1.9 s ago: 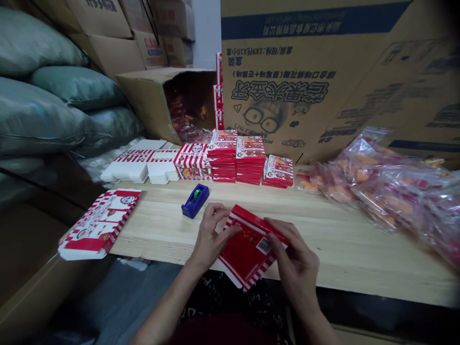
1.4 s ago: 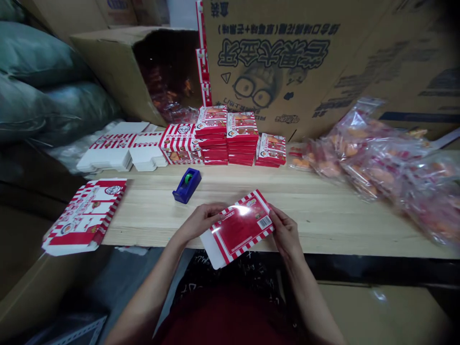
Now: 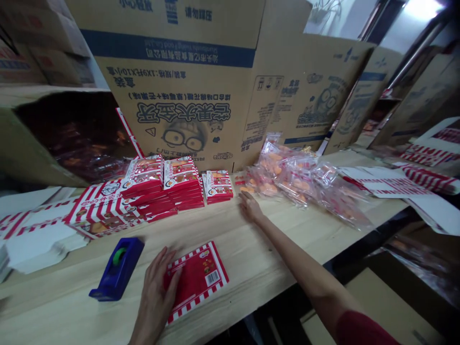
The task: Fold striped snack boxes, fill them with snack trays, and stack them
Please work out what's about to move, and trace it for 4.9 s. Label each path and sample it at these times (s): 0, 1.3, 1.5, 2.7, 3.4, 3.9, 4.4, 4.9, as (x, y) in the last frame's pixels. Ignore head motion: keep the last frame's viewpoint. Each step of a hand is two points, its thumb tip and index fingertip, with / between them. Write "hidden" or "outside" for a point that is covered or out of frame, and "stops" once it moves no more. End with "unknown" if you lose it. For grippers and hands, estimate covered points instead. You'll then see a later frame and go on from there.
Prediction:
red and white striped snack box: (194, 280) (182, 304) (185, 296) (198, 301) (184, 313) (189, 306) (195, 309) (187, 306)
clear-wrapped snack tray: (246, 184) outside outside outside outside outside outside outside
left hand: (177, 271)/(176, 253) (190, 323)/(194, 308) outside/(117, 341) outside/(135, 342) (143, 321)/(148, 294) (171, 321)/(178, 288) (177, 306)/(182, 288) (152, 314)/(172, 280)
right hand: (239, 205)/(239, 199) (247, 272)/(246, 276) (215, 275)/(210, 263) (206, 329)/(179, 283) outside/(170, 292) (185, 322)/(227, 259) (213, 289)/(212, 294) (208, 281)/(214, 289)

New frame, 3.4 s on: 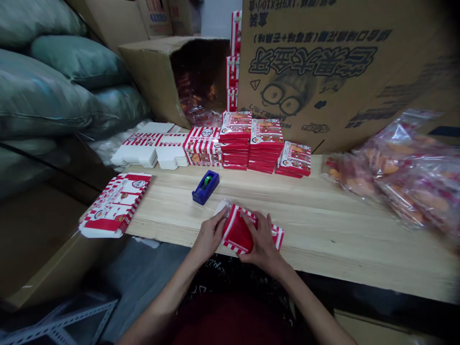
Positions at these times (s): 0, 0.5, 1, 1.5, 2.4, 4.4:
red and white striped snack box: (248, 230) (262, 225) (273, 227) (268, 222) (255, 291) (259, 291)
clear-wrapped snack tray: (229, 218) (262, 207) (273, 226) (269, 217) hidden hidden
left hand: (227, 218)/(228, 206) (253, 225)/(256, 211) (263, 218)/(264, 211) (250, 212)/(258, 203) (250, 252)/(253, 242) (253, 253)/(261, 251)
right hand: (242, 252)/(243, 213) (255, 233)/(301, 214) (291, 224)/(286, 227) (286, 217)/(288, 225) (274, 257)/(271, 251) (273, 257)/(263, 252)

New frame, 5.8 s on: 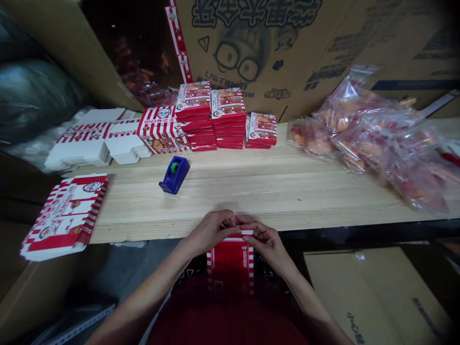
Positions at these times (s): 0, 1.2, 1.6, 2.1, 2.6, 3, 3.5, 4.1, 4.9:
red and white striped snack box: (230, 263) (231, 264) (230, 263) (232, 264) (239, 220) (231, 200) (232, 199) (236, 196) (280, 149)
left hand: (243, 228)/(239, 232) (240, 235)/(250, 229) (222, 238)/(229, 229) (220, 237)/(224, 226) (175, 185)/(170, 178) (166, 174)/(165, 173) unknown
right hand: (244, 235)/(240, 228) (248, 235)/(241, 222) (249, 237)/(241, 231) (239, 234)/(231, 229) (256, 210)/(248, 203) (246, 203)/(236, 194) (246, 201)/(238, 192) (246, 199)/(237, 190) (296, 163)/(291, 154)

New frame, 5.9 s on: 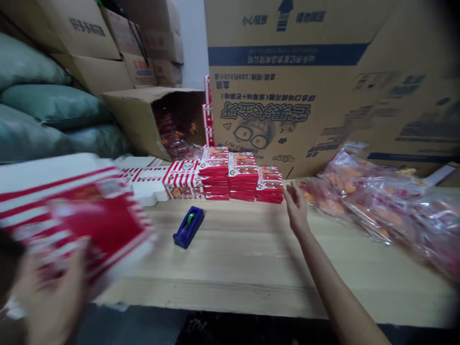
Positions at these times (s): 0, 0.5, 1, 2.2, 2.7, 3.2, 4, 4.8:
red and white striped snack box: (178, 281) (246, 292) (260, 293) (248, 319) outside outside outside outside
right hand: (281, 191)/(284, 185) (259, 299)/(251, 280) (271, 292)/(262, 279) (256, 303)/(253, 284) (267, 300)/(263, 273) (269, 287)/(265, 285) (272, 293)/(266, 290) (266, 296)/(257, 291)

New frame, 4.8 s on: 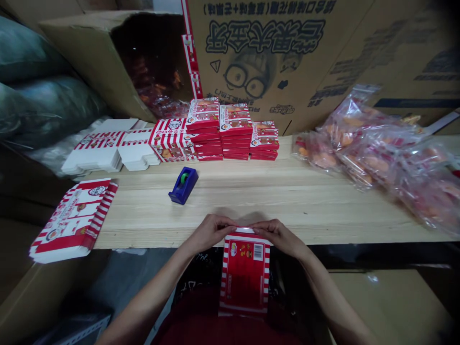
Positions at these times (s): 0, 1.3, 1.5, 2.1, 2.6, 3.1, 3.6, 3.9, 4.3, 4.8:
red and white striped snack box: (245, 272) (251, 225) (238, 234) (243, 199) (234, 200) (237, 218) (228, 213) (229, 212) (230, 211) (234, 211)
clear-wrapped snack tray: hidden hidden hidden hidden (314, 150) (314, 150) (314, 150) (314, 150) (307, 168) (305, 176)
clear-wrapped snack tray: hidden hidden hidden hidden hidden hidden hidden (308, 139) (309, 144) (303, 154)
left hand: (237, 229)/(242, 229) (177, 186)/(177, 187) (174, 185)/(176, 189) (183, 200)/(188, 198) (233, 201)/(216, 180) (221, 207)/(228, 203) (212, 205)/(209, 192) unknown
right hand: (253, 231)/(246, 229) (279, 211)/(279, 201) (263, 216)/(261, 207) (255, 207)/(254, 201) (247, 213)/(233, 202) (271, 205)/(266, 198) (305, 166)/(320, 153) (305, 164)/(310, 159) (301, 185)/(305, 173) (299, 194)/(302, 189)

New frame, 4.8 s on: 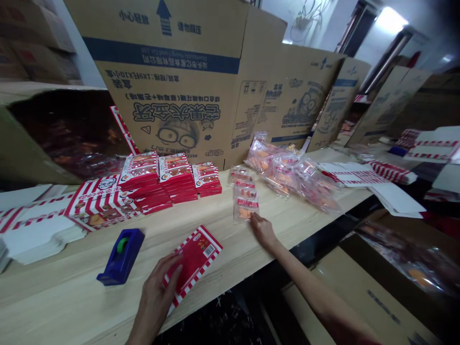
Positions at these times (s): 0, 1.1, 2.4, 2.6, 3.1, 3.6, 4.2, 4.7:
red and white striped snack box: (188, 265) (183, 271) (198, 274) (201, 274) (201, 275) (201, 283) (182, 289) (187, 270)
clear-wrapped snack tray: (246, 203) (80, 311) (133, 323) (135, 318) (110, 329) (143, 305) (149, 299) (183, 264)
left hand: (180, 268)/(183, 258) (52, 335)/(48, 321) (115, 339)/(121, 332) (122, 329)/(128, 320) outside/(92, 320) (123, 300)/(123, 294) (144, 298)/(151, 279) (179, 288)/(170, 252)
right hand: (247, 220)/(248, 214) (194, 281)/(184, 242) (195, 311)/(170, 268) (196, 308)/(173, 266) (200, 306)/(175, 264) (195, 316)/(171, 273) (178, 322)/(163, 270) (175, 298)/(219, 243)

